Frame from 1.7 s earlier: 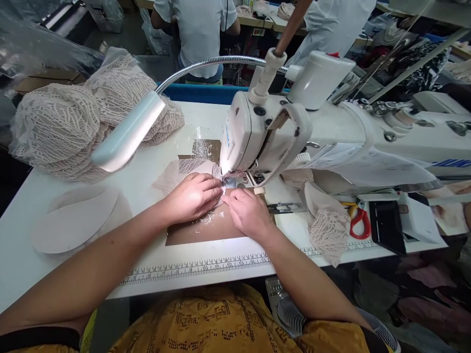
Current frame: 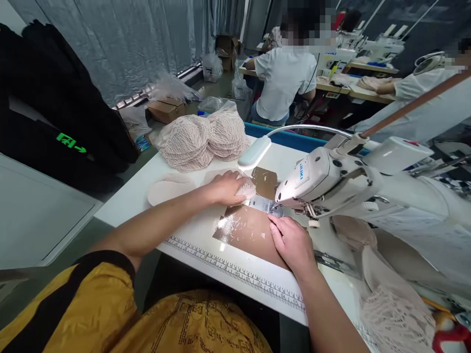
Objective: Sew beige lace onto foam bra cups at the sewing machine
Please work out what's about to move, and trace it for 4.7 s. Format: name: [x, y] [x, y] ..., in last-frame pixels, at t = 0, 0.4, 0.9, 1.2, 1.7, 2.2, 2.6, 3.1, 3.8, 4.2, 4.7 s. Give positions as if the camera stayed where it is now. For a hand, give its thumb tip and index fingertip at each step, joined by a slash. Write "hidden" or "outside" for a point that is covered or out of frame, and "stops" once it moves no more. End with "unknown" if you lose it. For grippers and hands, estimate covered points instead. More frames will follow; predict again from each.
foam bra cup with beige lace: [169, 189] [164, 201] [245, 244] [247, 237] [250, 241] [249, 240] [247, 233] [247, 226] [246, 220] stops
left hand: [244, 197]/[246, 180] [168, 188]/[164, 189] [258, 226]/[262, 224] [257, 206]/[261, 203] [267, 212]/[269, 213] [265, 225]/[272, 212] [263, 220]/[272, 211] [265, 226]/[265, 221] [263, 214]/[265, 213] [262, 223]/[273, 224] [263, 222]/[274, 218]
right hand: [274, 224]/[268, 215] [275, 224]/[268, 216] [284, 226]/[275, 230] [268, 231]/[270, 243] [274, 227]/[268, 226] [272, 225]/[270, 216] [275, 223]/[271, 217] [283, 227]/[270, 220] [282, 227]/[270, 216] [279, 226]/[269, 216] [279, 225]/[270, 214]

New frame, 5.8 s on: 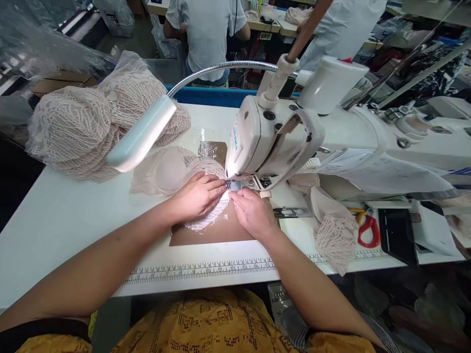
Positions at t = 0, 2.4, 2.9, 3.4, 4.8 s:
right hand: [238, 201]/[228, 194] [229, 205]/[223, 200] [230, 211]/[223, 204] [234, 208]/[223, 201] [238, 203]/[230, 199]

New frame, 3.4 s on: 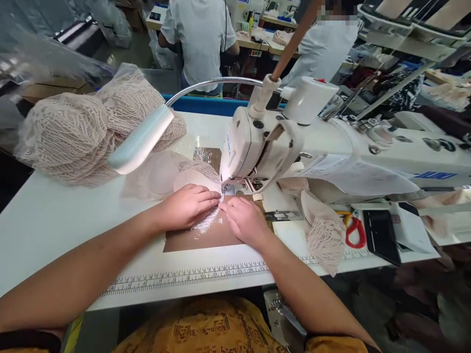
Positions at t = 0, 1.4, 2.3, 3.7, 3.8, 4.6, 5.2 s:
foam bra cup with beige lace: [200, 192] [200, 194] [200, 193] [198, 186] [198, 186] [197, 185] [196, 182]
left hand: [211, 210]/[220, 205] [214, 205]/[211, 208] [212, 214]/[222, 201] [211, 216]/[218, 216] [211, 216]/[218, 216] [215, 209]/[222, 202] [214, 205]/[222, 198]
right hand: [228, 212]/[217, 205] [233, 207]/[224, 203] [233, 210]/[222, 204] [231, 215]/[220, 214] [231, 215]/[221, 214] [229, 217]/[221, 218] [231, 210]/[223, 208]

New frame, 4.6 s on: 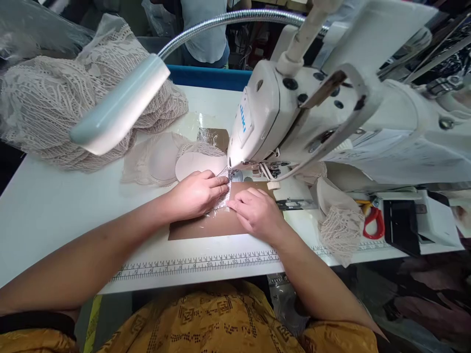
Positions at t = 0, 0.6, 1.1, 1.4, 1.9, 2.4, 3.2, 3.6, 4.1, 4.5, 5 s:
foam bra cup with beige lace: [202, 171] [201, 167] [199, 160] [199, 159] [191, 171] [207, 191] [206, 190] [198, 187] [199, 192] [203, 187] [203, 181]
left hand: [222, 197]/[229, 190] [220, 193]/[229, 185] [219, 186]/[229, 182] [217, 183]/[228, 178] [215, 194]/[212, 183] [225, 205]/[230, 190] [207, 208]/[213, 210] [212, 179]/[197, 188] [207, 203]/[208, 204] [218, 204]/[225, 198] [223, 199]/[229, 182]
right hand: [237, 205]/[228, 206] [239, 198]/[230, 195] [244, 193]/[230, 183] [244, 193]/[229, 185] [244, 191]/[233, 182] [243, 191]/[232, 185] [241, 192]/[231, 187] [222, 204]/[225, 185] [230, 209]/[228, 215] [236, 206]/[230, 203] [234, 203]/[227, 194]

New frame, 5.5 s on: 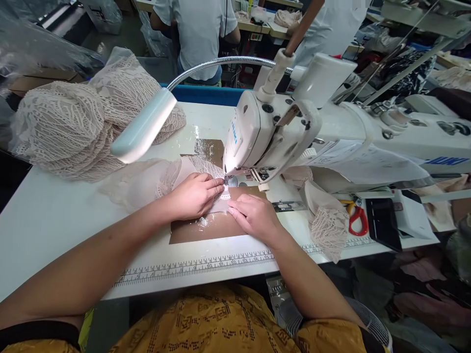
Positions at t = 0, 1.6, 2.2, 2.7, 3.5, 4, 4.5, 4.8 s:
foam bra cup with beige lace: [199, 182] [184, 196] [196, 220] [196, 231] [192, 258] [192, 258] [201, 250] [205, 255]
small dark thread snips: [286, 206] [272, 200] [276, 205] [266, 208] [212, 210] [210, 208] [226, 210] [220, 210]
left hand: [216, 197]/[225, 188] [200, 208]/[208, 211] [194, 200]/[197, 180] [202, 206]/[205, 201] [207, 221]/[201, 230] [209, 222]/[196, 230] [183, 223]/[197, 205] [190, 218]/[200, 207]
right hand: [231, 208]/[225, 203] [272, 210]/[260, 196] [294, 214]/[275, 201] [265, 216]/[251, 200] [206, 217]/[202, 212] [208, 213]/[204, 211] [215, 218]/[219, 218] [207, 219]/[211, 221]

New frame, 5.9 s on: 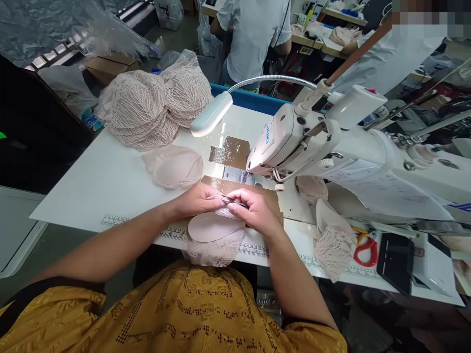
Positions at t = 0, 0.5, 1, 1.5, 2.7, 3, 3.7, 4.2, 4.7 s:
foam bra cup with beige lace: [174, 166] [174, 166] [181, 198] [184, 203] [190, 214] [191, 215] [197, 216] [187, 213] [189, 214]
foam bra cup with beige lace: [215, 230] [216, 227] [245, 234] [242, 240] [239, 236] [239, 236] [241, 239] [238, 244] [238, 242]
small dark thread snips: [234, 201] [247, 197] [241, 220] [226, 191] [229, 190] [224, 191] [231, 195] [226, 193] [229, 185]
left hand: [228, 203]/[215, 212] [217, 195]/[206, 202] [200, 174]/[195, 177] [205, 180]/[208, 178] [219, 194]/[217, 199] [219, 195]/[216, 201] [193, 197]/[203, 189] [210, 194]/[216, 187] [217, 196]/[218, 198]
right hand: [229, 204]/[225, 200] [234, 197]/[235, 187] [246, 220]/[243, 225] [213, 193]/[220, 199] [228, 188]/[222, 185] [222, 194]/[218, 191] [219, 198]/[225, 206] [214, 196]/[219, 200] [229, 187]/[222, 182]

